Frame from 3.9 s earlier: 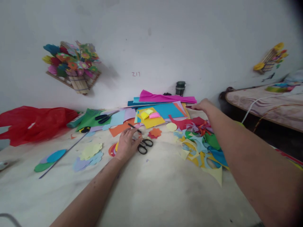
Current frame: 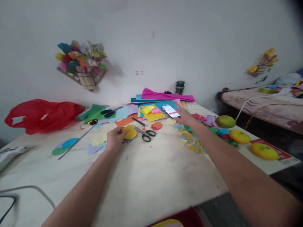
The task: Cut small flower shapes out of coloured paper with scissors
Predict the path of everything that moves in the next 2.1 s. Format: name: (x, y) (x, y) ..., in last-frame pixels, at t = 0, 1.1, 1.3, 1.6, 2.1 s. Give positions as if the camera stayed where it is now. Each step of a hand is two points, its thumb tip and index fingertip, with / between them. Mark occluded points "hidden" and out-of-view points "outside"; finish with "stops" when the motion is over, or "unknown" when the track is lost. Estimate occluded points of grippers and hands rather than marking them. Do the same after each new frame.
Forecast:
yellow paper circle: (130, 132) (129, 136) (130, 135) (129, 128) (130, 120)
left hand: (128, 129)/(125, 132) (138, 131)/(134, 131) (138, 130)/(135, 131) (136, 124)/(133, 126) (132, 123)/(130, 124)
right hand: (174, 117)/(174, 110) (136, 125)/(137, 129) (137, 125)/(136, 129) (160, 114)/(156, 112) (179, 114)/(176, 110)

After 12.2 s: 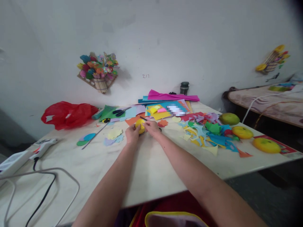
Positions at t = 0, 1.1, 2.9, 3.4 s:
right hand: (142, 124)/(144, 129) (147, 120)/(146, 121) (184, 111)/(179, 110) (184, 106)/(183, 107)

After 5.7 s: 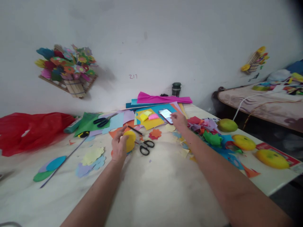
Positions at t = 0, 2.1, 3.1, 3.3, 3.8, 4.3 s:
yellow paper circle: (130, 137) (139, 130) stops
left hand: (128, 135)/(126, 139) (140, 128)/(138, 131) stops

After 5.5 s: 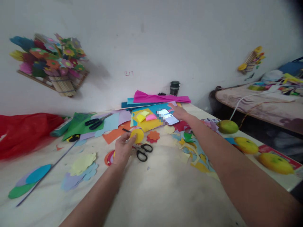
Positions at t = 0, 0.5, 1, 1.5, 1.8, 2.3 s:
right hand: (174, 114)/(167, 105) (176, 117)/(168, 109) (176, 117)/(169, 108) (171, 105)/(169, 103) (165, 102)/(164, 102) (133, 134)/(139, 136)

